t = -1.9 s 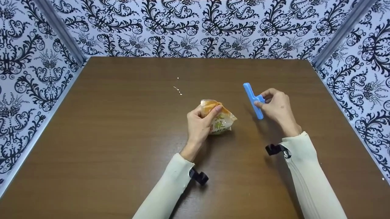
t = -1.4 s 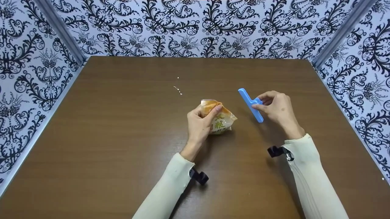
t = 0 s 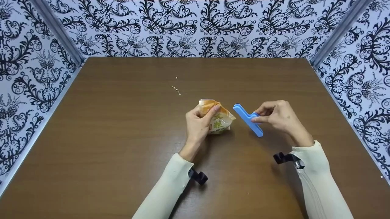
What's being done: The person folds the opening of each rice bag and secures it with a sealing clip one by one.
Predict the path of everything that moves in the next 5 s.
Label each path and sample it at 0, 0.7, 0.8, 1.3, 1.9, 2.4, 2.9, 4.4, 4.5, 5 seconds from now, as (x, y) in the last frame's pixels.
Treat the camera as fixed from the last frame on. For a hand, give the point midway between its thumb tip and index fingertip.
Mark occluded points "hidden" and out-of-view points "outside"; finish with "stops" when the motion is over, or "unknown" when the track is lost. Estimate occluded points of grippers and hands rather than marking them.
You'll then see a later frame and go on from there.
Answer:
right hand: (254, 120) (254, 125) (254, 125) (255, 126) (254, 127) (253, 128) (250, 126) (249, 122) stops

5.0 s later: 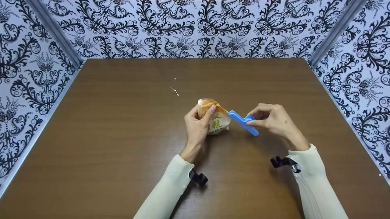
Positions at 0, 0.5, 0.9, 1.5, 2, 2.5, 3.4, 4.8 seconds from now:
blue sealing clip: (244, 122) (242, 122) (241, 122) (240, 121) (239, 120) (238, 120) stops
right hand: (249, 123) (247, 123) (246, 122) (244, 121) (244, 121) (243, 120) stops

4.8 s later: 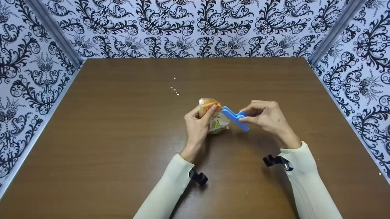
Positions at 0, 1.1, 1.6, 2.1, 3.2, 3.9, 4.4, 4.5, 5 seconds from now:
blue sealing clip: (236, 117) (235, 116) (233, 116) (232, 115) (231, 114) stops

